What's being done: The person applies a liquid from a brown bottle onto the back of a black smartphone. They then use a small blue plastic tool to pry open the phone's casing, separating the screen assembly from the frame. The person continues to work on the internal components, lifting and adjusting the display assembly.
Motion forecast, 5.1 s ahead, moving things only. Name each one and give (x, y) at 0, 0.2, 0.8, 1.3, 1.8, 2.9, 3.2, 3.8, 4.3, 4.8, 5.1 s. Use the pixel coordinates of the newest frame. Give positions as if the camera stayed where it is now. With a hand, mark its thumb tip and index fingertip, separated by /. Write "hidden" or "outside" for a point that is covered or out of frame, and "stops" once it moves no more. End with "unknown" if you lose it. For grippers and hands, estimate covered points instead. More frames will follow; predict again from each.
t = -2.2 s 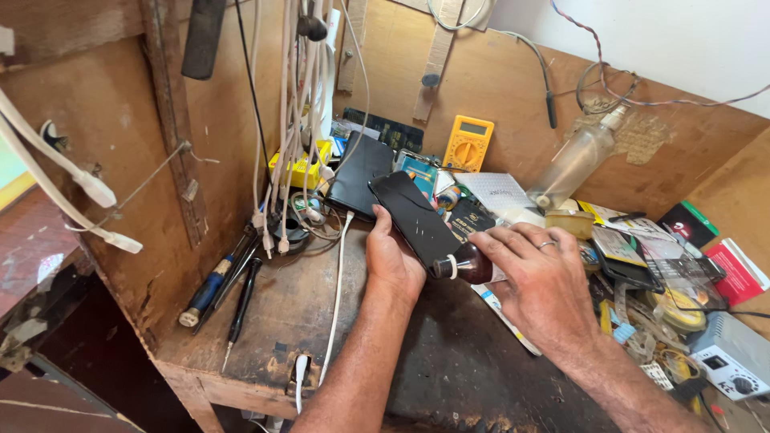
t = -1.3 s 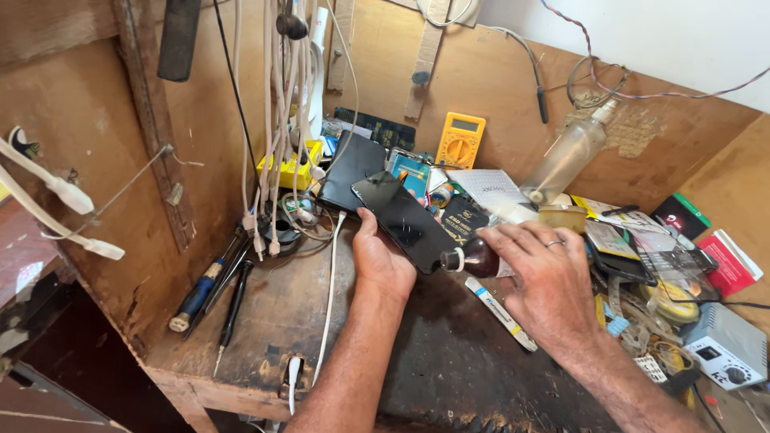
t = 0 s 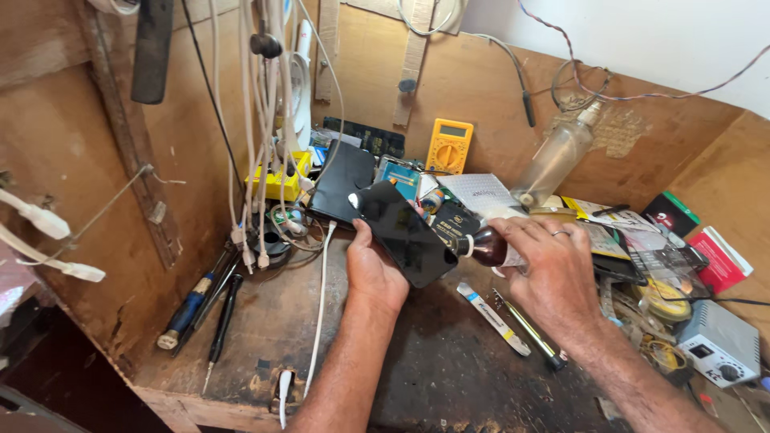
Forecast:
black smartphone: (404, 233) (405, 236) (411, 240) (414, 243) (420, 250) (438, 262) (440, 266) (440, 268) (436, 262) (428, 254) (418, 248)
brown bottle with white label: (502, 247) (497, 248) (493, 241) (492, 238) (489, 235) (492, 220) (492, 210) (486, 205) (495, 225) (499, 253) (502, 268)
left hand: (353, 216)/(396, 197) (354, 217)/(396, 199) (361, 220)/(398, 204) (367, 220)/(402, 206) (373, 224)/(403, 213) (395, 229)/(429, 226) (398, 230)/(434, 228) (400, 230)/(442, 233) (395, 227)/(431, 223) (382, 224)/(422, 218) (371, 219)/(413, 213)
right hand: (502, 270)/(495, 222) (502, 271)/(491, 225) (497, 264)/(486, 219) (496, 259)/(482, 215) (498, 257)/(481, 215) (504, 236)/(486, 201) (502, 227)/(485, 192) (504, 215)/(482, 183) (503, 250)/(489, 205) (495, 277)/(491, 230) (500, 293)/(495, 244)

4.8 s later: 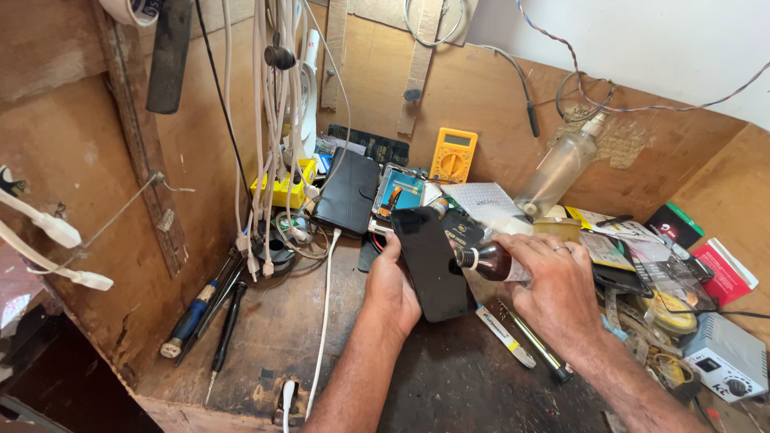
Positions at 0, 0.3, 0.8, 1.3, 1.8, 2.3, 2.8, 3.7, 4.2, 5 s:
black smartphone: (433, 263) (424, 257) (410, 250) (402, 247) (400, 245) (402, 252) (427, 274) (433, 287) (420, 276) (420, 276)
brown bottle with white label: (505, 263) (509, 279) (510, 287) (480, 301) (526, 264) (506, 242) (482, 237) (482, 237) (482, 237) (490, 232)
white bottle cap: (505, 276) (505, 276) (505, 276) (505, 276) (505, 276) (505, 276) (505, 276) (505, 276) (505, 275) (511, 201)
left hand: (388, 232)/(428, 228) (377, 227)/(418, 222) (364, 227)/(400, 213) (354, 229)/(389, 214) (351, 229)/(386, 212) (355, 227)/(392, 214) (421, 246)/(417, 233) (415, 248)/(407, 238) (452, 244)/(448, 218) (506, 250)/(484, 209)
right hand: (502, 288)/(497, 240) (506, 304)/(502, 255) (502, 308)/(506, 261) (485, 323)/(473, 269) (504, 286)/(533, 235) (481, 253)/(510, 238) (469, 251)/(524, 220) (532, 278)/(547, 271) (516, 303)/(511, 281) (508, 204)/(508, 189)

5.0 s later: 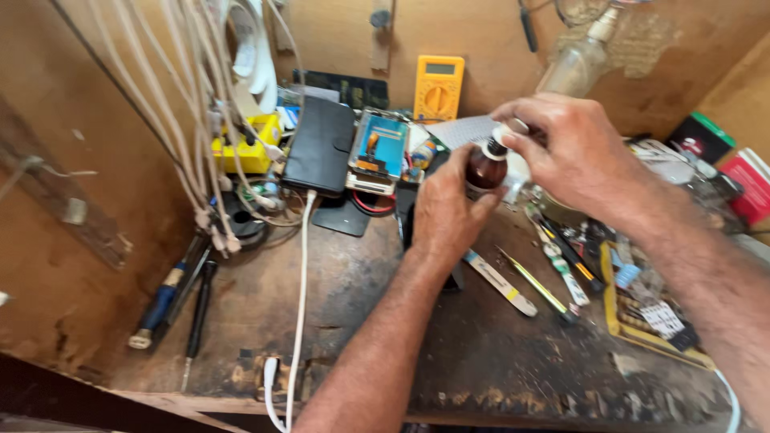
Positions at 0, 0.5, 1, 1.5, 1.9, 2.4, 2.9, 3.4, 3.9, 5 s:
brown bottle with white label: (485, 172) (487, 168) (498, 171) (495, 171) (498, 169) (501, 171) (506, 183) stops
white bottle cap: (503, 132) (501, 134) (513, 136) (507, 138) (508, 139) (509, 140) (530, 142) stops
thin yellow-green screwdriver: (537, 285) (537, 285) (537, 285) (537, 285) (537, 285) (537, 285) (537, 285) (539, 275) (538, 273) (564, 273)
left hand: (505, 190)/(475, 146) (507, 186)/(482, 146) (516, 190)/(493, 148) (510, 193)/(487, 150) (513, 194)/(488, 155) (519, 191)/(492, 156) (462, 207)/(424, 169) (429, 214)/(417, 191) (494, 243)/(503, 228) (497, 251)/(523, 238)
right hand: (501, 137)/(500, 118) (486, 135)/(494, 117) (494, 146)/(512, 125) (493, 141)/(509, 131) (498, 132)/(521, 135) (498, 131)/(524, 141) (546, 219)/(560, 218) (537, 279)/(553, 286) (543, 275)/(552, 275) (560, 272)/(572, 273)

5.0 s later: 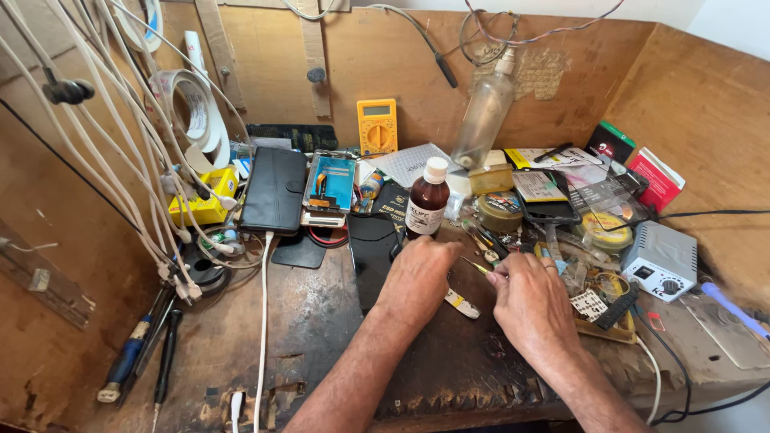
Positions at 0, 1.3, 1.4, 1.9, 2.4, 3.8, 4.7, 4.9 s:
black smartphone: (374, 262) (375, 260) (368, 256) (348, 249) (336, 248) (322, 256) stops
flat pry tool with blue and yellow bands: (458, 302) (458, 302) (458, 302) (458, 302) (458, 302) (430, 252) (398, 246) (399, 248)
thin yellow-green screwdriver: (494, 278) (488, 275) (486, 275) (482, 273) (484, 276) hidden (490, 293) (490, 293)
left hand: (436, 266)/(458, 251) (354, 244)/(357, 238) (350, 241)/(352, 234) (331, 222)/(355, 217) (312, 220)/(351, 206) stops
right hand: (495, 277)/(506, 276) (490, 272)/(501, 272) (490, 271)/(500, 271) (487, 272)/(499, 274) (488, 275)/(500, 277) (431, 262)/(437, 249) (391, 248)/(395, 227) (389, 250)/(393, 231)

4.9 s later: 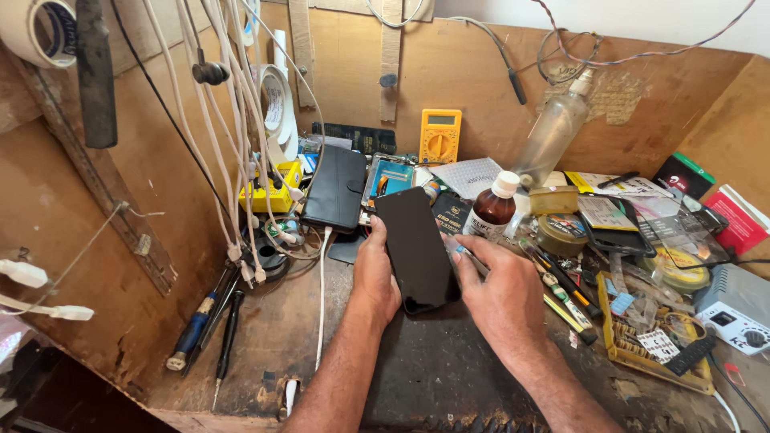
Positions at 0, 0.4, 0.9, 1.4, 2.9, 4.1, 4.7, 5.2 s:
flat pry tool with blue and yellow bands: (466, 255) (467, 258) (468, 265) (470, 275) (481, 292) (480, 292) (476, 251) (451, 222)
left hand: (374, 213)/(417, 210) (375, 216)/(409, 215) (378, 215)/(416, 217) (381, 215)/(418, 220) (377, 210)/(422, 213) (383, 203)/(415, 208) (380, 199)/(407, 201) (364, 203)/(396, 200)
right hand: (456, 255)/(461, 237) (457, 256)/(457, 241) (460, 267)/(462, 249) (463, 277)/(466, 260) (471, 295)/(469, 280) (471, 294)/(479, 285) (471, 253)/(466, 249) (438, 222)/(444, 208)

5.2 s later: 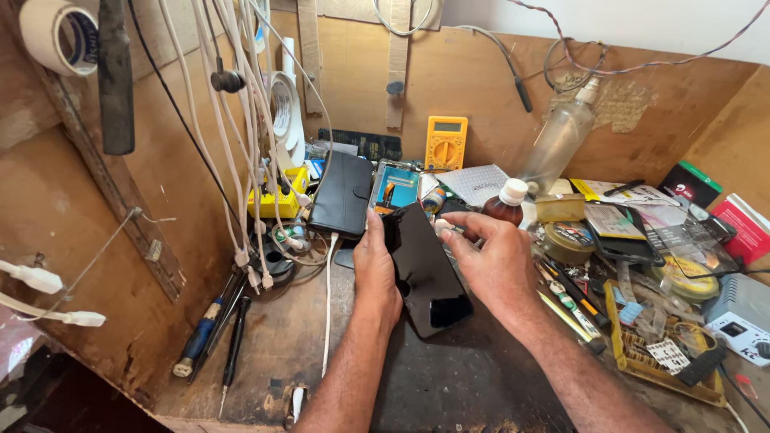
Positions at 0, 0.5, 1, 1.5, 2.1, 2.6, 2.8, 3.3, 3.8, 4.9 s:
black smartphone: (425, 269) (423, 272) (424, 276) (423, 277) (421, 277) (419, 276) (420, 275) (419, 275) (425, 271) (438, 258)
flat pry tool with blue and yellow bands: (456, 233) (453, 237) (454, 244) (455, 247) (456, 254) (457, 262) (457, 263) (460, 268) (467, 268) (466, 251)
left hand: (369, 214)/(400, 210) (363, 219)/(398, 216) (362, 221)/(396, 220) (364, 222)/(397, 221) (361, 222)/(395, 220) (362, 220)/(407, 218) (361, 221)/(403, 218) (362, 220)/(397, 218) (369, 213)/(409, 216) (433, 233)/(406, 207)
right hand: (443, 233)/(448, 219) (441, 236)/(446, 221) (443, 244)/(444, 231) (445, 248)/(445, 234) (448, 255)/(448, 240) (448, 258)/(442, 251) (449, 258)/(442, 251) (452, 272)/(447, 257) (458, 274)/(452, 266) (460, 261)/(455, 249)

